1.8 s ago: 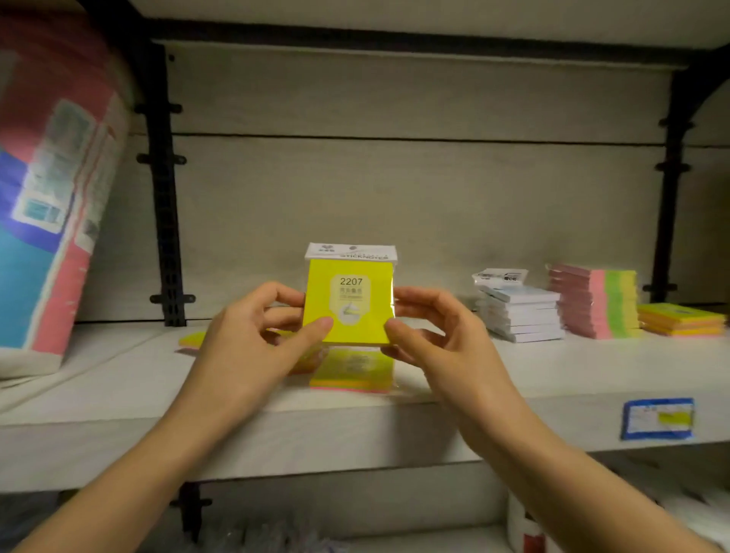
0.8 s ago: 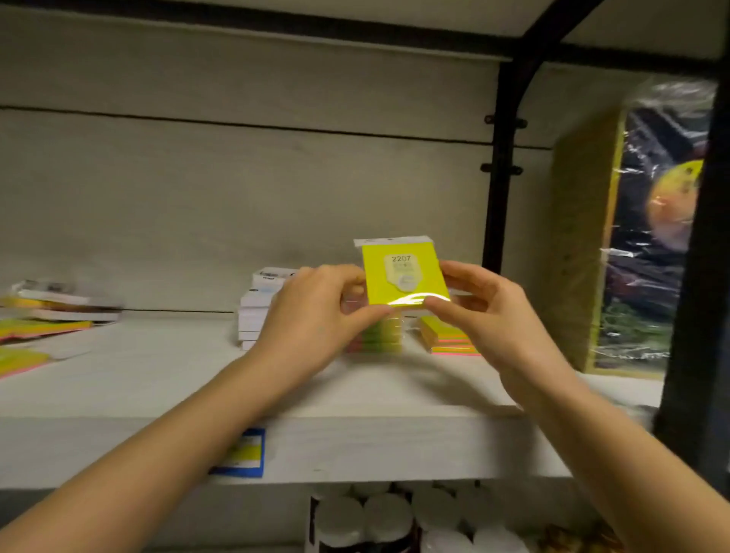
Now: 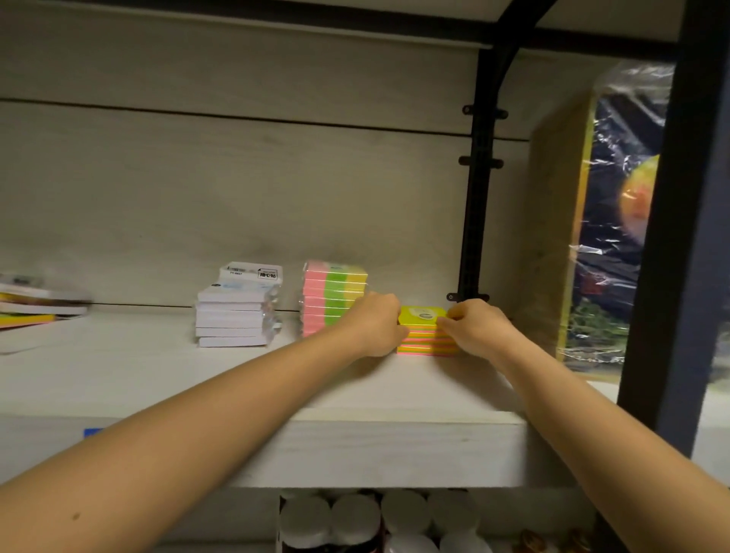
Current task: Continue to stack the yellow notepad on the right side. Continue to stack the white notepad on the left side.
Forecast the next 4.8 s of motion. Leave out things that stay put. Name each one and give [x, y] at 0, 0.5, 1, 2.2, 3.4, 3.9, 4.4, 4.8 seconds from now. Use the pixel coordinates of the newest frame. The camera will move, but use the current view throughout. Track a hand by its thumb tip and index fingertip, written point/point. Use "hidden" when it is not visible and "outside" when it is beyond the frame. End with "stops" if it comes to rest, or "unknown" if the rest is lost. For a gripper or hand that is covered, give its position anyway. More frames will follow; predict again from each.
yellow notepad: outside outside outside outside [416, 267] [420, 307] [403, 309] [403, 309]
left hand: [405, 326]/[388, 332] [239, 303]/[235, 322] outside outside [401, 295]/[367, 304] [402, 313]/[387, 330] [336, 303]/[321, 324] [41, 320]/[37, 325]
right hand: [438, 317]/[448, 333] [302, 314]/[305, 349] outside outside [429, 293]/[438, 248] [440, 314]/[441, 287] [376, 294]/[370, 302] [70, 326]/[48, 338]

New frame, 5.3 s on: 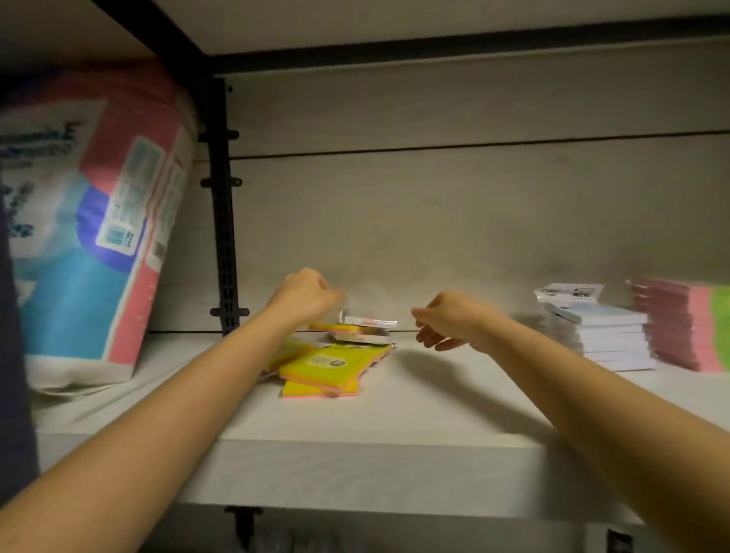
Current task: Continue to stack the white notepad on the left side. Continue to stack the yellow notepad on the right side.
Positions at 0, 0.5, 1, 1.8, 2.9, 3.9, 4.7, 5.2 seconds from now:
white notepad: [368, 320] [371, 318] [404, 325] [611, 265] [590, 302] stops
yellow notepad: [338, 327] [338, 327] [338, 327] [338, 327] [338, 327] [342, 320] [429, 314] [718, 320]
left hand: [344, 290]/[335, 305] [357, 314]/[355, 309] [374, 292]/[369, 280] [604, 286]/[571, 253] [528, 309]/[525, 319] [339, 322]/[332, 319] [400, 358]/[401, 302] [679, 375]/[668, 305]
right hand: [417, 309]/[418, 331] [385, 328]/[389, 321] [427, 341]/[425, 342] [631, 276]/[631, 276] [606, 301]/[598, 319] [356, 310]/[359, 308] [451, 336]/[459, 283] [728, 342]/outside

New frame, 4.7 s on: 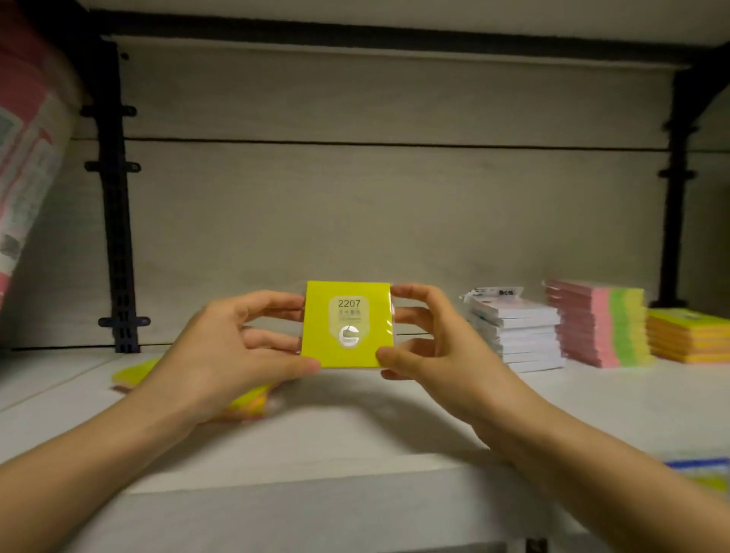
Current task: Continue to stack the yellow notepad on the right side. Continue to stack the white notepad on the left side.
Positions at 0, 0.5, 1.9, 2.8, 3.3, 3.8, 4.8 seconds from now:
yellow notepad: [348, 324] [623, 324] [701, 307] [692, 314] stops
white notepad: [290, 348] [290, 348] [290, 348] [290, 348] [290, 348] [297, 348] [427, 308]
left hand: [315, 375]/[318, 310] [591, 380]/[581, 310] [692, 322]/[695, 335] [675, 303]/[670, 307] [330, 336]/[335, 348] [277, 330]/[260, 344] [393, 309]/[408, 275]
right hand: [373, 347]/[381, 289] [631, 345]/[644, 284] [715, 318]/[696, 319] outside/[719, 309] [420, 349]/[413, 366] [316, 329]/[323, 348] [454, 314]/[440, 310]

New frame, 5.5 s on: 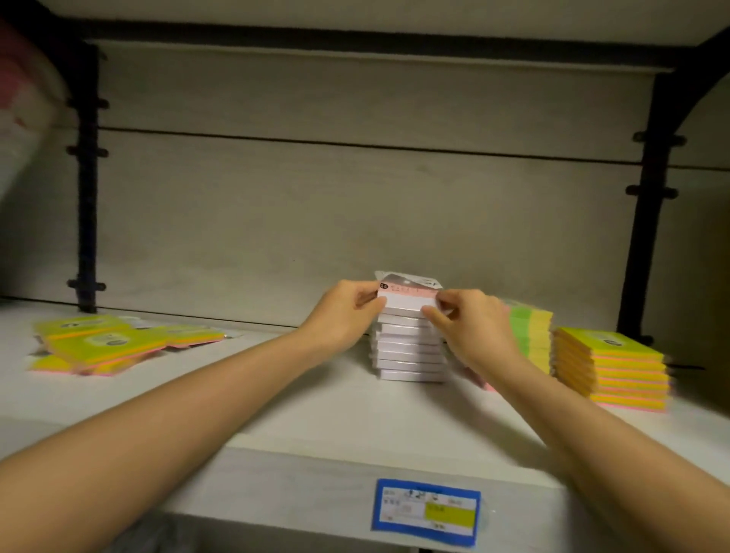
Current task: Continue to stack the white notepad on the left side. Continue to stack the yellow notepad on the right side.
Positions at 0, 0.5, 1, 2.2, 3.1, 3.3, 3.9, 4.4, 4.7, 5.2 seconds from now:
yellow notepad: [107, 343] [107, 343] [107, 343] [181, 337] [346, 298] [436, 304] [605, 306] [611, 334] [604, 336] [604, 336]
left hand: [382, 298]/[399, 289] [383, 302]/[394, 307] [244, 276]/[255, 292] [85, 327]/[100, 299] [290, 301]/[295, 287] [403, 342]/[414, 286] [591, 334]/[610, 334] [595, 347]/[618, 355] [562, 309]/[578, 322] [241, 321]/[244, 341]
right hand: [427, 299]/[444, 317] [427, 297]/[435, 312] [361, 285]/[346, 287] [135, 326]/[131, 325] [350, 330]/[361, 316] [465, 334]/[478, 315] [638, 315]/[641, 308] [642, 330]/[640, 344] [622, 321]/[604, 327] [302, 348]/[293, 353]

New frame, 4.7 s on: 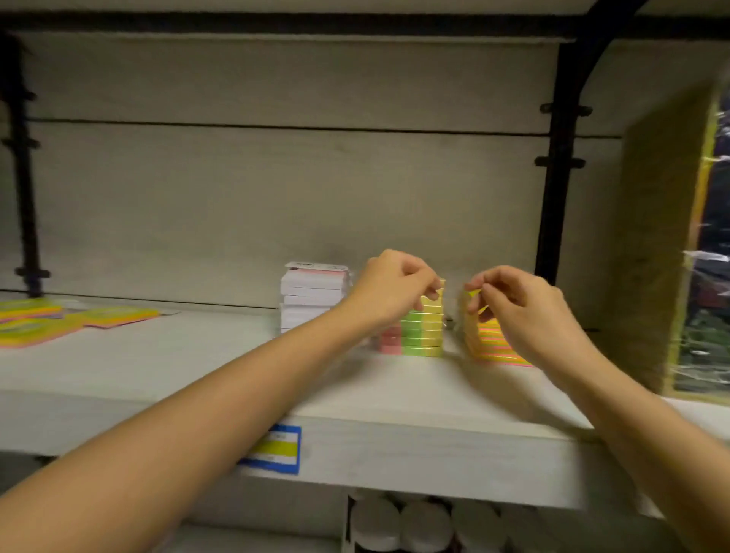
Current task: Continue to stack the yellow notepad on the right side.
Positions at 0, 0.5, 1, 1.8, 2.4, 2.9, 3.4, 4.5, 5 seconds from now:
yellow notepad: [29, 331] [29, 331] [42, 336] [30, 291] [166, 304] [406, 293] [503, 268] [501, 292] [501, 292]
left hand: [430, 275]/[446, 287] [128, 296]/[131, 314] outside outside [90, 345]/[99, 298] [369, 340]/[378, 292] [496, 281]/[489, 279] [252, 324]/[261, 338] [30, 292]/[34, 306]
right hand: [483, 284]/[465, 290] [177, 317]/[164, 322] [16, 322]/[32, 352] outside [131, 342]/[123, 273] [402, 336]/[418, 268] [532, 272]/[530, 259] [320, 354]/[307, 356] [85, 320]/[100, 338]

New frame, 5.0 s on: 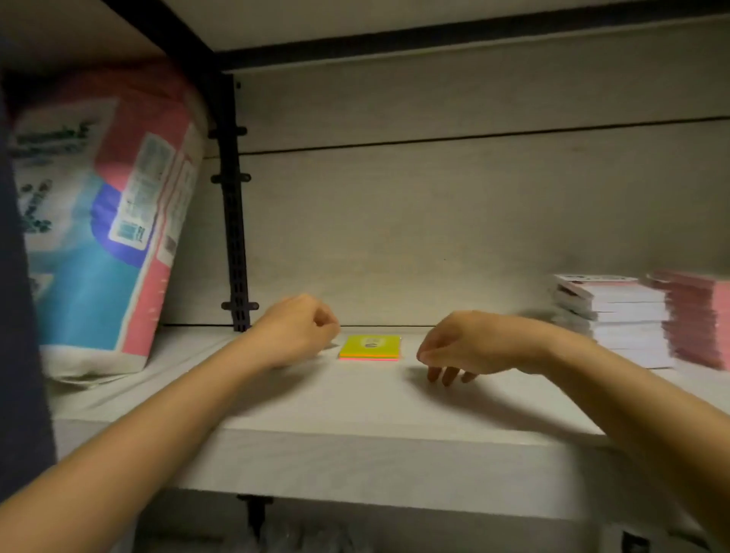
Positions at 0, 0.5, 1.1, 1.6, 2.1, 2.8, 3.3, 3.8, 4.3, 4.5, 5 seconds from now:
yellow notepad: [371, 347] [371, 346] [389, 310] [512, 332] outside outside outside outside hidden hidden hidden
yellow notepad: [284, 345] [284, 345] [284, 345] [284, 345] [284, 345] [284, 345] [284, 345] [284, 345] [284, 345] [284, 345] [303, 335]
left hand: [333, 324]/[337, 339] [349, 349]/[339, 365] [365, 365]/[370, 306] [472, 398]/[471, 324] outside outside outside [659, 309]/[663, 327] [272, 318]/[275, 323] [266, 325]/[255, 339] [277, 346]/[285, 341]
right hand: [421, 352]/[421, 369] [380, 351]/[397, 366] [408, 349]/[413, 292] [531, 388]/[538, 319] outside outside outside outside [375, 335]/[372, 341] [320, 347]/[328, 362] [310, 337]/[321, 322]

